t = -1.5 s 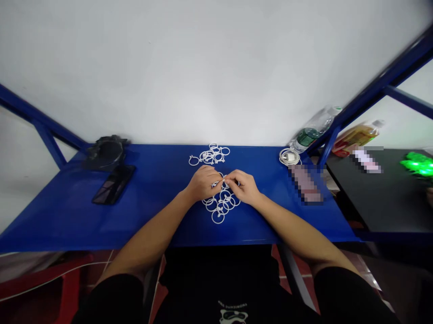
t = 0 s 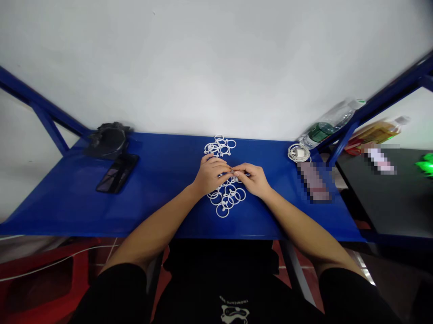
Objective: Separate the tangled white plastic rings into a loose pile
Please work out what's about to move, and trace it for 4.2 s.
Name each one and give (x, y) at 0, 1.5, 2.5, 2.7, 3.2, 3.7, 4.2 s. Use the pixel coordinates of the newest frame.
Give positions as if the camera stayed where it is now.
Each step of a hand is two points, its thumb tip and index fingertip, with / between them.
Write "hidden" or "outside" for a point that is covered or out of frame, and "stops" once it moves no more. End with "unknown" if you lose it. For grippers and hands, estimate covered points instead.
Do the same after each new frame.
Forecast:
white plastic ring: (230, 174) (240, 176) (239, 177) (239, 177) (239, 177) hidden hidden
white plastic ring: hidden hidden (219, 153) (227, 159) (233, 173) stops
left hand: (232, 171)/(231, 173) (210, 158)/(210, 152) (214, 155)/(216, 152) (221, 161)/(224, 160) (229, 172)/(234, 170) (228, 171)/(231, 172) (232, 174)/(230, 173)
right hand: (234, 172)/(231, 170) (244, 164)/(242, 164) (241, 165)/(239, 165) (241, 167)/(239, 165) (243, 167)/(240, 164) (233, 174)/(231, 171) (235, 174)/(233, 174)

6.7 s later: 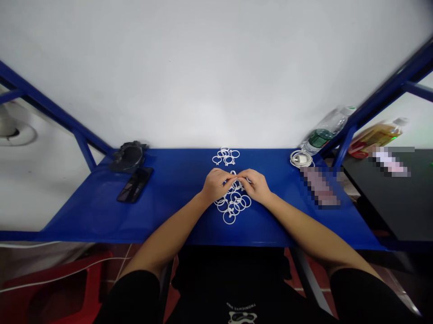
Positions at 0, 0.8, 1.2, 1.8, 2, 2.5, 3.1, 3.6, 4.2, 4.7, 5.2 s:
white plastic ring: (216, 159) (214, 164) (221, 165) (237, 175) (238, 175) (238, 177) hidden hidden hidden hidden hidden
white plastic ring: hidden hidden hidden hidden hidden (229, 165) (229, 165) (228, 163) (237, 168) (237, 179) (239, 176)
left hand: (236, 178)/(235, 179) (222, 171)/(224, 167) (221, 166)/(225, 164) (237, 178)/(237, 174) (236, 176)/(237, 172) (238, 175)/(238, 177) (228, 171)/(232, 166) (223, 164)/(225, 162) (235, 174)/(234, 174) (236, 176)/(236, 177) (229, 169)/(232, 168)

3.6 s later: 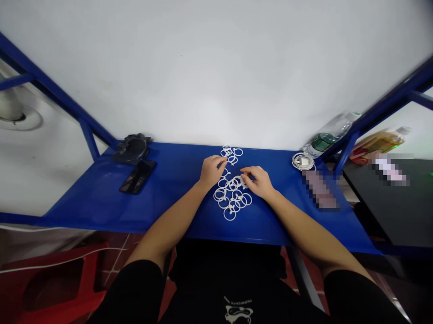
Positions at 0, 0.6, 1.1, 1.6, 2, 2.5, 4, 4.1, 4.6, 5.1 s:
white plastic ring: (231, 160) (240, 166) (240, 177) (241, 174) (239, 168) hidden hidden hidden hidden hidden
white plastic ring: hidden (233, 160) (233, 160) (233, 160) (233, 160) (233, 160) (241, 171) stops
left hand: (226, 162)/(228, 160) (238, 172)/(237, 172) (239, 173)/(239, 175) (232, 166)/(235, 166) (228, 172)/(230, 171) (234, 177)/(235, 178) (238, 173)/(238, 172) stops
right hand: (242, 175)/(240, 172) (241, 176)/(237, 169) (242, 176)/(239, 175) (245, 173)/(243, 176) (244, 174)/(241, 175) (236, 182)/(232, 177) (239, 177)/(236, 172) (241, 173)/(239, 172) (242, 175)/(236, 173) (244, 173)/(240, 173)

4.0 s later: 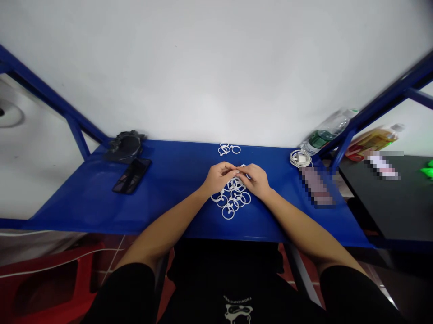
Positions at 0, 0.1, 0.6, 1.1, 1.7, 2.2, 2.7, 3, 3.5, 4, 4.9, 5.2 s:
white plastic ring: hidden hidden hidden (225, 151) (225, 151) (237, 162) (242, 170) (242, 170) (242, 171) (237, 169) stops
white plastic ring: hidden hidden hidden hidden (224, 149) (224, 149) (224, 149) (224, 149) (224, 149) (224, 149) (217, 153) (219, 158)
left hand: (237, 172)/(236, 170) (238, 173)/(238, 170) (238, 171)/(236, 173) (238, 170)/(236, 173) (224, 157)/(226, 154) (240, 162)/(238, 162) (242, 167)/(243, 167) (242, 167)/(243, 168) (242, 168)/(242, 169) (240, 175)/(236, 157) (223, 158)/(220, 153) (220, 160)/(219, 162)
right hand: (237, 175)/(234, 170) (240, 172)/(237, 170) (240, 173)/(234, 171) (242, 172)/(238, 171) (243, 172)/(239, 172) (244, 170)/(242, 164) (245, 169)/(242, 168) stops

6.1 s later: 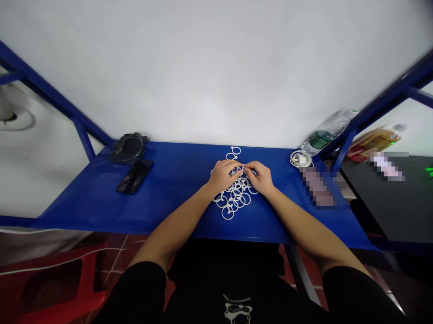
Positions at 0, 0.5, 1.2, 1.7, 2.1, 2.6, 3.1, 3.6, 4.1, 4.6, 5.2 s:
white plastic ring: (230, 157) (230, 157) (230, 157) (230, 157) (230, 157) (230, 156) (230, 160) (242, 166) (242, 170) hidden hidden
left hand: (241, 170)/(243, 166) (242, 169)/(243, 168) (243, 168)/(245, 169) (242, 170)/(247, 169) (241, 168)/(248, 164) (231, 165)/(234, 159) (230, 164)/(233, 161) (242, 171)/(245, 166) (244, 171)/(243, 169) (221, 153)/(225, 157) (226, 156)/(236, 161)
right hand: (246, 168)/(243, 168) (244, 169)/(242, 166) (245, 169)/(245, 170) (246, 169)/(243, 166) (247, 164)/(243, 160) (244, 170)/(242, 171) (246, 166)/(244, 164) (246, 167)/(243, 166) (244, 171)/(241, 172) (246, 160)/(243, 159) (234, 152)/(234, 147)

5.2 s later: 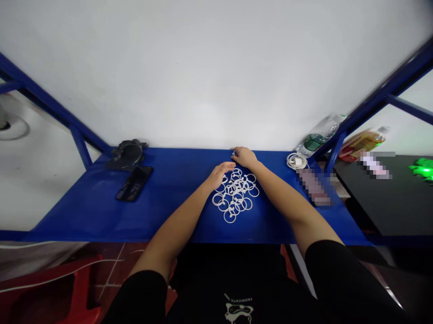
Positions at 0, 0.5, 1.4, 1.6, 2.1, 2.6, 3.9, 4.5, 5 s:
white plastic ring: (235, 154) (244, 167) (241, 174) (242, 174) hidden hidden hidden hidden hidden
white plastic ring: hidden hidden hidden hidden hidden hidden (239, 175) (246, 168) (241, 174)
left hand: (225, 160)/(235, 164) (239, 170)/(239, 169) (239, 172)/(237, 175) (238, 171)/(236, 174) (233, 169)/(232, 170) (230, 168)/(231, 169) (237, 176)/(238, 177) (241, 177)/(243, 175) (235, 177)/(236, 179)
right hand: (233, 156)/(232, 151) (239, 170)/(241, 166) (239, 180)/(235, 169) (241, 177)/(234, 169) (234, 192)/(231, 170) (229, 195)/(226, 182) (235, 181)/(236, 176) (246, 165)/(245, 173) (239, 175)/(237, 176)

